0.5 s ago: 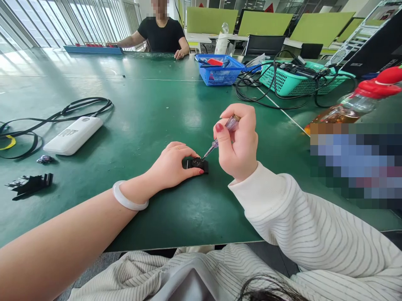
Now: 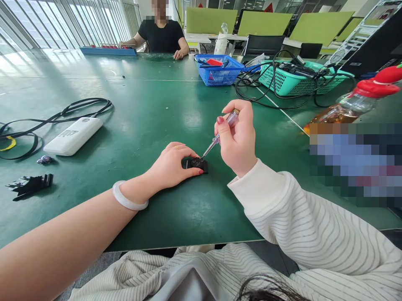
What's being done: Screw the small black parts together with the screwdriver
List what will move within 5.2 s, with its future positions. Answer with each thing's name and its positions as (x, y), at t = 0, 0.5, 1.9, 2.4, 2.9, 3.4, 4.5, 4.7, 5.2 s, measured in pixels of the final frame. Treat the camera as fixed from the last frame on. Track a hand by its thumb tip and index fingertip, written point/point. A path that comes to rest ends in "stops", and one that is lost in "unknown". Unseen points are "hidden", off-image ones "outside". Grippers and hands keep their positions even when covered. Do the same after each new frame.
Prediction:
clear-handled screwdriver: (219, 135) (219, 140) (216, 139) (215, 143) (221, 141) (215, 134) (207, 146) (219, 140) (213, 136)
black square switch housing: (195, 164) (195, 165) (197, 164) (196, 165) (196, 162) (197, 161) (196, 160) (197, 161) (199, 156)
left hand: (203, 171)/(198, 162) (202, 172)/(197, 162) (200, 171)/(201, 161) (201, 170)/(201, 161) (196, 166)/(200, 154) (196, 166)/(200, 152) (198, 167)/(200, 157) (197, 167)/(201, 153) (196, 159)/(201, 144)
right hand: (218, 117)/(221, 114) (222, 122)/(229, 120) (217, 125)/(222, 123) (220, 125)/(224, 122) (220, 119)/(224, 115) (209, 123)/(213, 117) (202, 144)/(198, 136) (216, 133)/(213, 125) (210, 130)/(208, 121)

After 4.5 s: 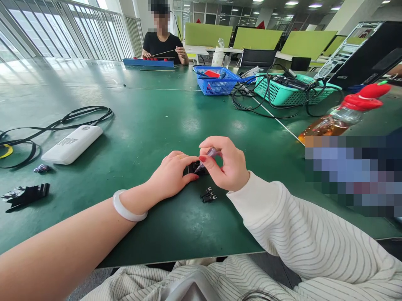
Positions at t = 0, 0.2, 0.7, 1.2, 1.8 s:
clear-handled screwdriver: (208, 157) (219, 151) (213, 147) (226, 140) (231, 136)
black square switch housing: (195, 168) (197, 169) (199, 164) (198, 168) (202, 181)
left hand: (198, 175)/(200, 165) (197, 176)/(200, 161) (196, 168)/(201, 153) (180, 158)/(185, 153) (214, 204)/(220, 194)
right hand: (202, 155)/(199, 148) (216, 145)/(213, 137) (210, 141)/(208, 133) (228, 133)/(231, 120) (234, 130)/(235, 118)

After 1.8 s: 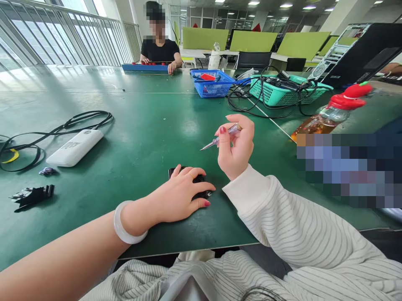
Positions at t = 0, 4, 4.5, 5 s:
clear-handled screwdriver: (221, 137) (214, 145) stops
black square switch housing: (199, 181) (77, 181) stops
right hand: (223, 131)/(225, 121) (214, 135)/(213, 129) stops

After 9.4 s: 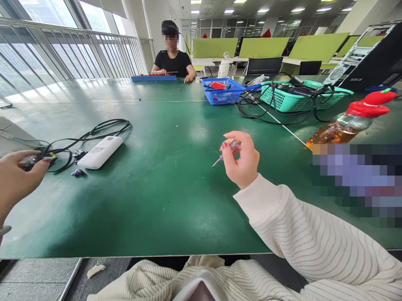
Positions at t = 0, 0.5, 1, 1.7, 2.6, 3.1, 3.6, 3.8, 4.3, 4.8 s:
black square switch housing: (79, 155) (79, 155) (153, 168) (206, 178) stops
right hand: (225, 144)/(223, 139) (224, 145)/(222, 140) (224, 145)/(222, 140) (228, 141)/(230, 133) (233, 138)/(234, 132) (227, 137)/(228, 128) (225, 132)/(228, 120) (223, 135)/(228, 126) (222, 136)/(228, 131) (227, 136)/(228, 127)

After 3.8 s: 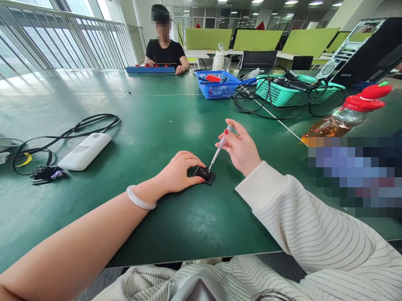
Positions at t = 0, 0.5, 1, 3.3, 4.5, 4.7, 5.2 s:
clear-handled screwdriver: (220, 146) (221, 148) (222, 147) hidden (228, 143) (217, 151) (229, 133)
black square switch housing: (203, 175) (203, 175) (203, 174) (196, 164) (201, 169) (201, 168) (197, 160)
small black insert with metal terminals: hidden hidden hidden (201, 162) (202, 148) stops
left hand: (204, 180)/(206, 169) (204, 181)/(206, 170) (205, 181)/(205, 171) (203, 167)/(196, 169) (203, 176)/(202, 166) (203, 176)/(202, 166) (193, 157)/(197, 146)
right hand: (221, 131)/(225, 121) (220, 132)/(226, 126) (225, 132)/(226, 123) (211, 168)/(201, 172) (231, 136)/(232, 124) (216, 144)/(215, 133) (233, 127)/(240, 124)

